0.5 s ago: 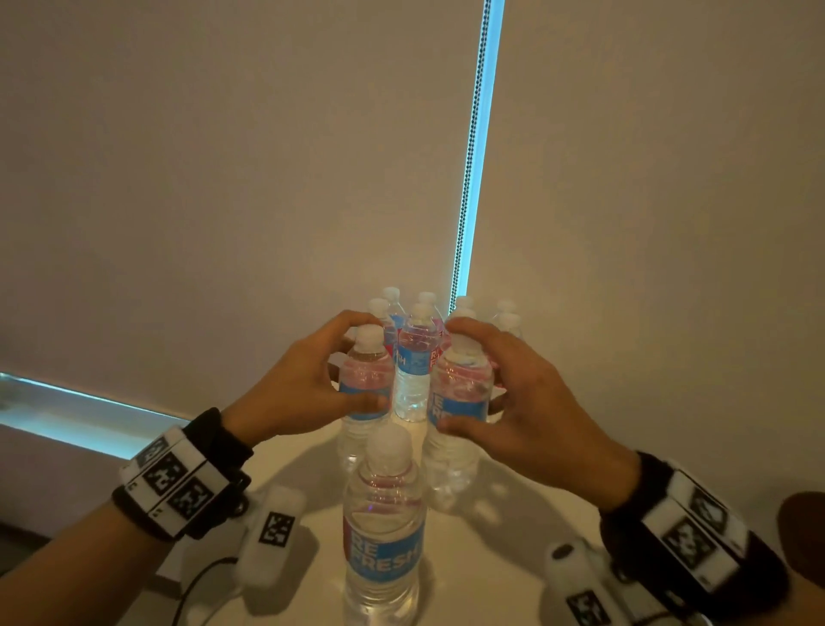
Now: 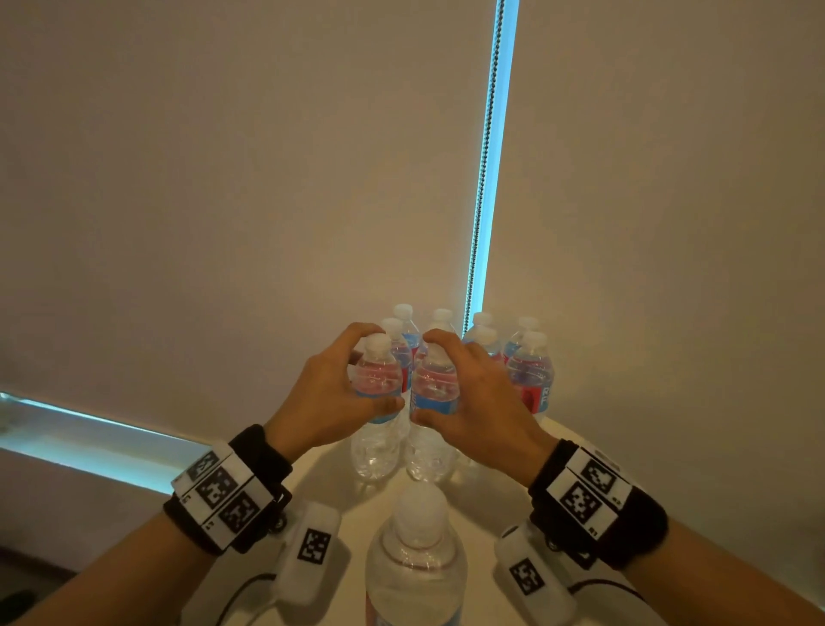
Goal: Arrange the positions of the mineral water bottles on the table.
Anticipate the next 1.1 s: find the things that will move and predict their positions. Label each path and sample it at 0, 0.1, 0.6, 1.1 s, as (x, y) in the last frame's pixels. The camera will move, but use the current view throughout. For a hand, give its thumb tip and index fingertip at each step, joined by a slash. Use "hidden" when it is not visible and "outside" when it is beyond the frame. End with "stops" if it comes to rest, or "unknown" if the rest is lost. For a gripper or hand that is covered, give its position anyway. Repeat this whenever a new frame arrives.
left hand: (404, 400)/(388, 335) (405, 402)/(389, 338) (409, 408)/(383, 340) (222, 475)/(211, 440)
right hand: (405, 414)/(421, 333) (403, 413)/(421, 334) (391, 416)/(422, 332) (547, 452)/(508, 399)

